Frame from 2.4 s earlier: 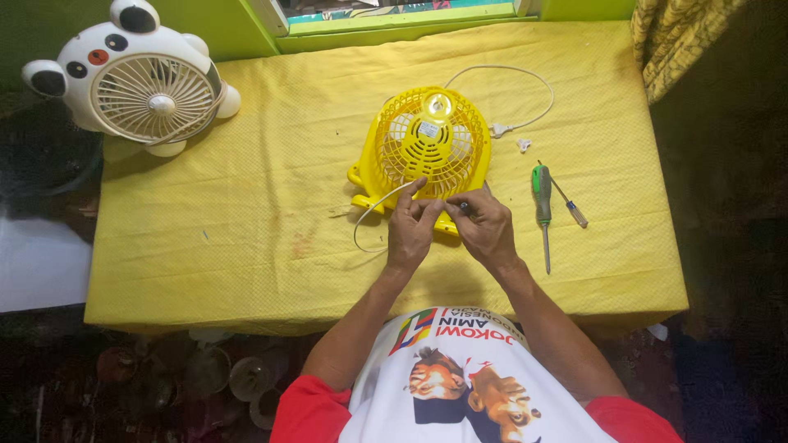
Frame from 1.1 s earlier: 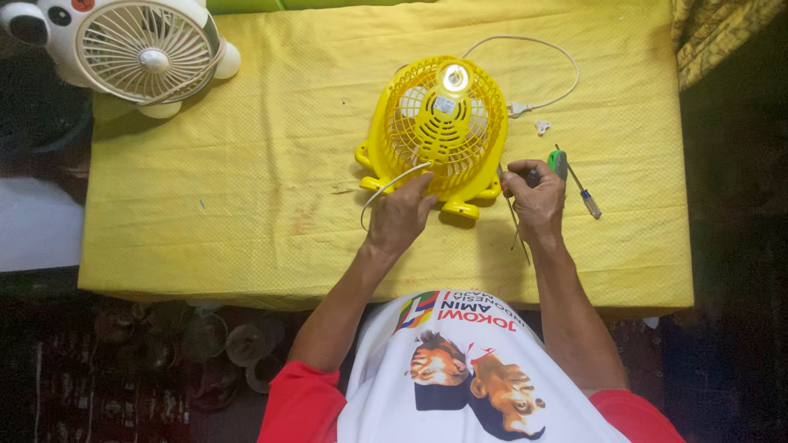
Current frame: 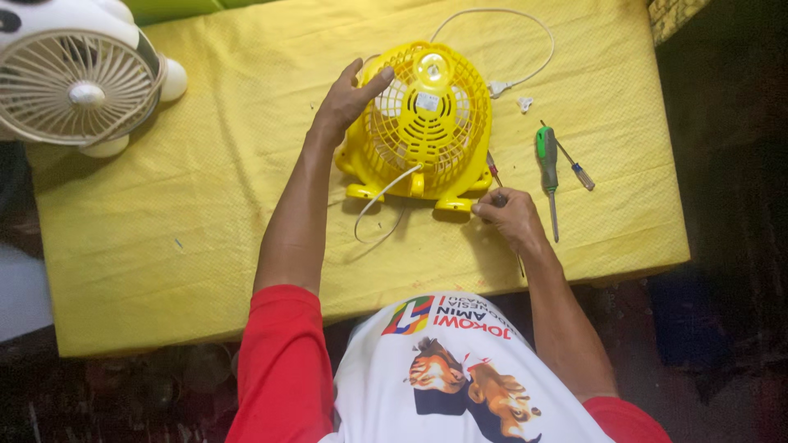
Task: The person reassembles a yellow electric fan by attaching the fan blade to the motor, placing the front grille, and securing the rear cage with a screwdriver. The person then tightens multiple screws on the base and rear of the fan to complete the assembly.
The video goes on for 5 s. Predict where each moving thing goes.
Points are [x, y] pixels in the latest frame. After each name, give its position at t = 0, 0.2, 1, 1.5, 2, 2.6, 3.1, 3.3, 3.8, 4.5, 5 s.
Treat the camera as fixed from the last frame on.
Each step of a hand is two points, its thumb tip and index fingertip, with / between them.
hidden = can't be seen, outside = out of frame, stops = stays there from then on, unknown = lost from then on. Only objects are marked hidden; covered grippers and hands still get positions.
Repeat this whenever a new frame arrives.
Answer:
yellow electric fan: [419, 123] [425, 119] [421, 114] [381, 93] [386, 111] [381, 118] [389, 117] [393, 117] [390, 117] [391, 111] [392, 108]
small dark-handled screwdriver: [499, 199] [492, 203] [497, 191] [514, 185] [522, 205] [504, 220] [479, 211] [467, 203] [457, 184] [447, 171] [444, 172]
left hand: [389, 77]/[357, 65] [390, 56]/[366, 54] [356, 69]/[374, 88] [311, 109]/[329, 104] [361, 169]/[365, 169] [331, 154]/[340, 155] [380, 182]/[378, 191] [392, 191]/[388, 192] [401, 184]/[408, 187] [405, 184]/[416, 189] [406, 184]/[417, 189]
right hand: [475, 209]/[480, 208] [468, 212]/[473, 209] [473, 195]/[478, 194] [487, 177]/[495, 180] [493, 198]/[501, 197] [475, 219]/[480, 212] [455, 215]/[459, 207] [445, 210]/[449, 202] [436, 188]/[439, 181] [430, 174]/[435, 168] [429, 174]/[432, 168]

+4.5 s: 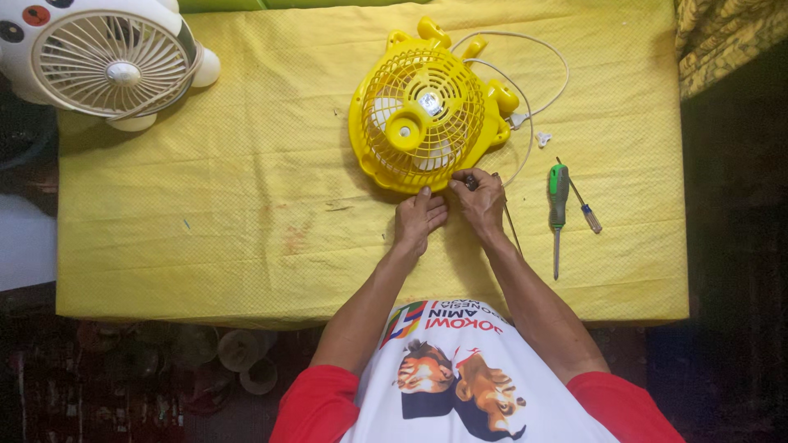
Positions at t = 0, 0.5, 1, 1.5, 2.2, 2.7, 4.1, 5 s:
small dark-handled screwdriver: [469, 181] [465, 181] [486, 172] [537, 161] [490, 166] [485, 166] [465, 170] [469, 170]
right hand: [452, 182]/[458, 176] [450, 182]/[454, 176] [478, 178]/[482, 158] [519, 166]/[538, 144] [482, 175]/[494, 153] [477, 174]/[488, 153] [455, 174]/[456, 150] [461, 173]/[461, 152]

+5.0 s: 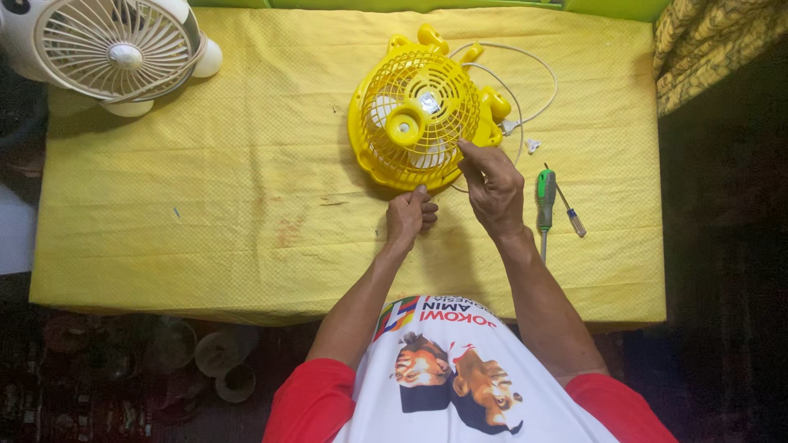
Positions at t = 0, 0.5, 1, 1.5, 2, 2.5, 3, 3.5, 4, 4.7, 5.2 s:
small dark-handled screwdriver: [468, 160] [468, 159] [467, 159] [467, 161] [468, 166] [464, 161] [466, 171] [431, 161] [395, 138] [409, 141] [419, 151]
left hand: [422, 184]/[430, 197] [422, 185]/[430, 197] [423, 186]/[431, 198] [421, 185]/[430, 198] [422, 185]/[430, 198] [422, 186]/[430, 198] [411, 194]/[417, 205] [342, 171]/[344, 165] [333, 110]/[316, 82] [344, 97]/[341, 65] [340, 97]/[343, 76]
right hand: [460, 163]/[461, 142] [458, 162]/[461, 142] [459, 168]/[459, 137] [454, 166]/[459, 140] [455, 168]/[464, 152] [459, 171]/[462, 141] [457, 174]/[466, 155] [424, 169]/[432, 147] [394, 149]/[399, 130] [407, 152]/[414, 134] [414, 158]/[421, 141]

